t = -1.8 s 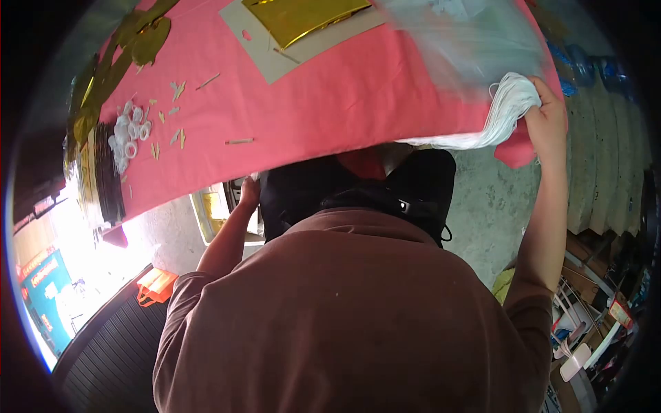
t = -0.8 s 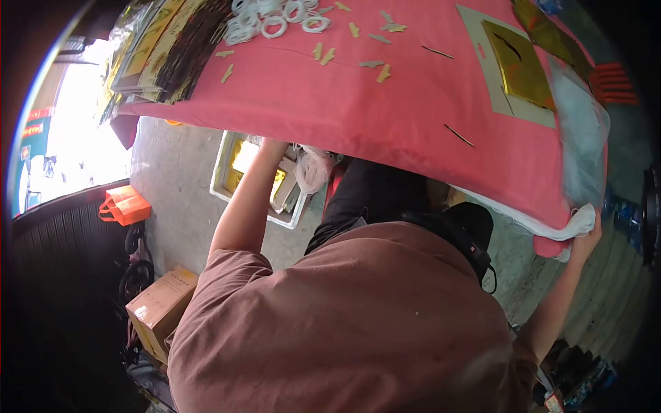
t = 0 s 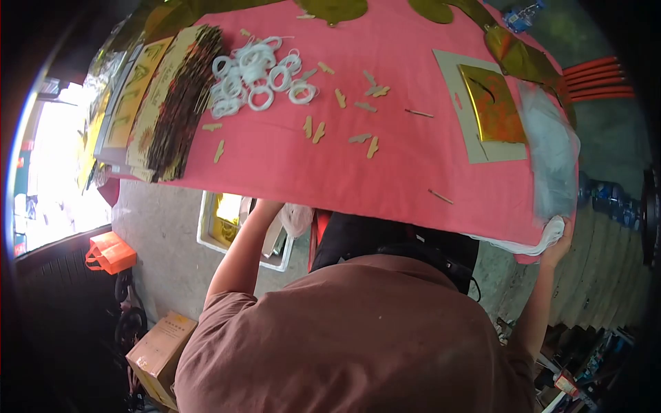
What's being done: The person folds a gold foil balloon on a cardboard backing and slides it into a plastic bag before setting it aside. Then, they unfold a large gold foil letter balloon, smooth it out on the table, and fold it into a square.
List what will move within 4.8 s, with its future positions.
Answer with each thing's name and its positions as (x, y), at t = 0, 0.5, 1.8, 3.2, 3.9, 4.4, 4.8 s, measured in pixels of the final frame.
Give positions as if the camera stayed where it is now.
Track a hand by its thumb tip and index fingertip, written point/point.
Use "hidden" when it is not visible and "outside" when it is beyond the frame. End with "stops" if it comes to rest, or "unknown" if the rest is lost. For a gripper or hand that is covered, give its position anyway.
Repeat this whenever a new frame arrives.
bundle of white ribbon: (511, 246) (508, 247) (346, 173) (394, 212) stops
folded gold foil balloon: (492, 105) (492, 105) (492, 105) (492, 105) (499, 111) (502, 114) (505, 116)
right hand: (555, 224)/(558, 216) (548, 224)/(557, 216) (518, 252)/(513, 259) (532, 240)/(532, 234) (543, 212)/(549, 205) stops

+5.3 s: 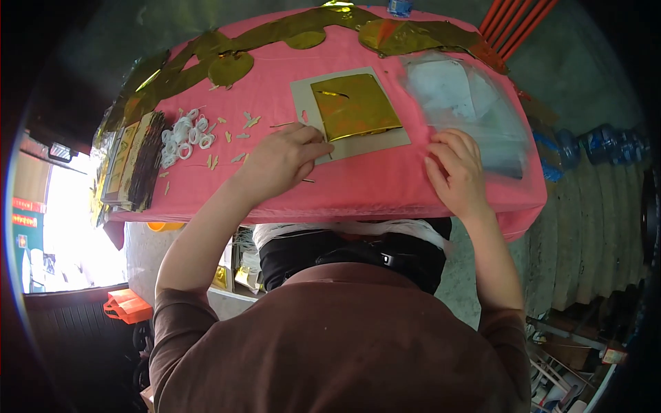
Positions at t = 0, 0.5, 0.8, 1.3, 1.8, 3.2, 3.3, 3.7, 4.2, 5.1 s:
cardboard backing: (349, 116) (354, 142) stops
folded gold foil balloon: (355, 106) (358, 136) (355, 137) (350, 137) (350, 137) (359, 136) (361, 135) (361, 132) (375, 117) (407, 90)
thin dark cardboard strip: hidden hidden (319, 183) (303, 175) (286, 167) stops
left hand: (308, 159)/(328, 149) (301, 191)/(323, 180) (296, 189)/(324, 181) (301, 184)/(305, 175) (253, 128)/(250, 123) (335, 117)/(330, 122) (335, 116)/(330, 121) (335, 112)/(334, 113) (263, 119)/(260, 116) (329, 135)/(331, 125)
right hand: (433, 159)/(434, 149) (384, 138)/(381, 113) (369, 139)/(373, 107) unknown

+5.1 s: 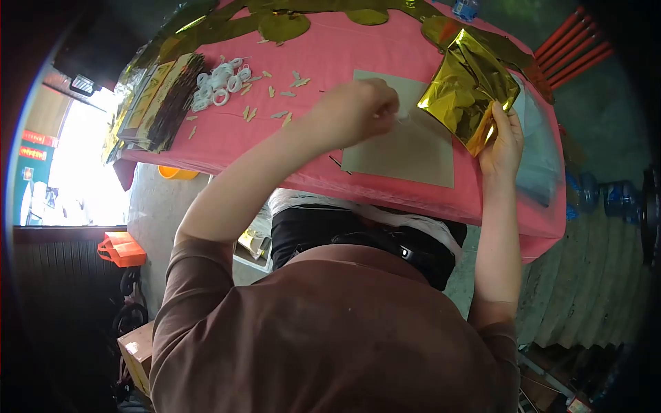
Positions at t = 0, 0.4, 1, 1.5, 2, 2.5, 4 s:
folded gold foil balloon: (469, 92) (465, 93) (457, 97) (412, 119) (416, 123) (417, 125) (406, 120)
left hand: (385, 114)/(388, 104) (375, 130)/(373, 117) (327, 113)/(330, 107) (391, 119)/(395, 98) (411, 145)/(418, 111) unknown
right hand: (497, 104)/(496, 99) (494, 103)/(493, 97) (487, 104)/(487, 100) (437, 107)/(436, 107) (435, 114)/(431, 111) (447, 114)/(446, 96) unknown

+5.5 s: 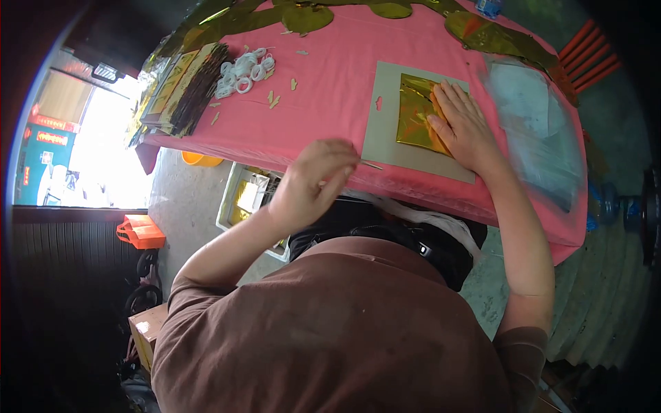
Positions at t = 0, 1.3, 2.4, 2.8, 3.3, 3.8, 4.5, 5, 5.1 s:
clear plastic bag with printed warning: hidden hidden hidden hidden (538, 141) (540, 139) (526, 57) (427, 88) (416, 91)
clear bag of white straws: (519, 97) (519, 97) (519, 97) (531, 87) (526, 93) stops
left hand: (347, 170)/(356, 160) (526, 139)/(528, 126) (527, 111)/(532, 102) (538, 79)/(532, 75) (542, 137)/(545, 108) (543, 142)/(541, 132) outside (375, 81)/(376, 74) (363, 93)/(365, 87)

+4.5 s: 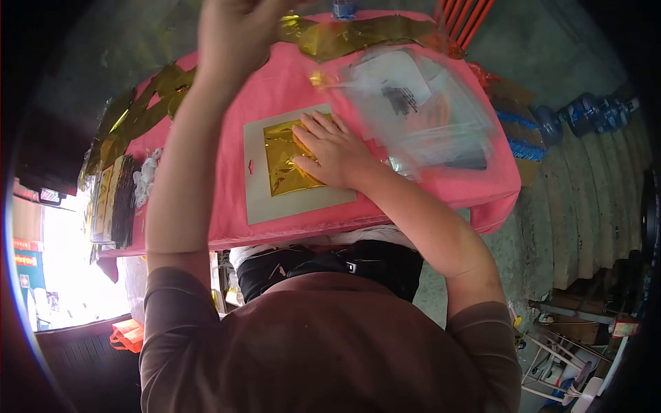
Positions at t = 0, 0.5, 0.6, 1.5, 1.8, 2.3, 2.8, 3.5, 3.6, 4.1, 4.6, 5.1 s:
clear plastic bag with printed warning: (325, 62) (281, 136) (275, 141) (251, 133) (244, 132) stops
clear bag of white straws: (390, 82) (390, 82) (390, 82) (390, 82) (390, 82) (390, 82) (390, 82) (386, 81) (387, 78) (394, 66) (393, 46) (389, 48)
left hand: outside (231, 155)/(231, 148) (228, 169)/(229, 162) (247, 133)/(247, 125) (329, 85)/(327, 73) (341, 85)/(334, 82) (404, 87)/(401, 82) (357, 71)/(348, 60) (356, 69)/(343, 53) (362, 52)/(360, 51) (362, 17)/(366, 20) (347, 25)/(355, 26)

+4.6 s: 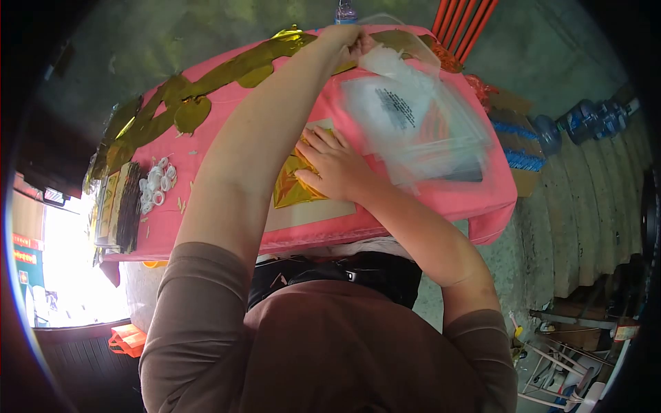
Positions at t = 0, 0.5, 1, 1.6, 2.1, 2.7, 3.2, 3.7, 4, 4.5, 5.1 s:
clear plastic bag with printed warning: (249, 145) (249, 145) (249, 145) (249, 145) (249, 145) (249, 145) (249, 145) (220, 162) (214, 167) stops
clear bag of white straws: (393, 62) (388, 64) (391, 63) (388, 78) (393, 74) (387, 77) stops
left hand: (363, 33)/(366, 36) (348, 42)/(355, 43) (358, 43)/(359, 46) (373, 77)/(374, 77) (372, 61)/(371, 65) (304, 82)/(304, 85) (224, 167)/(220, 153) (200, 188)/(200, 171) (248, 194)/(244, 177) (252, 144)/(249, 130) (253, 165)/(245, 150)

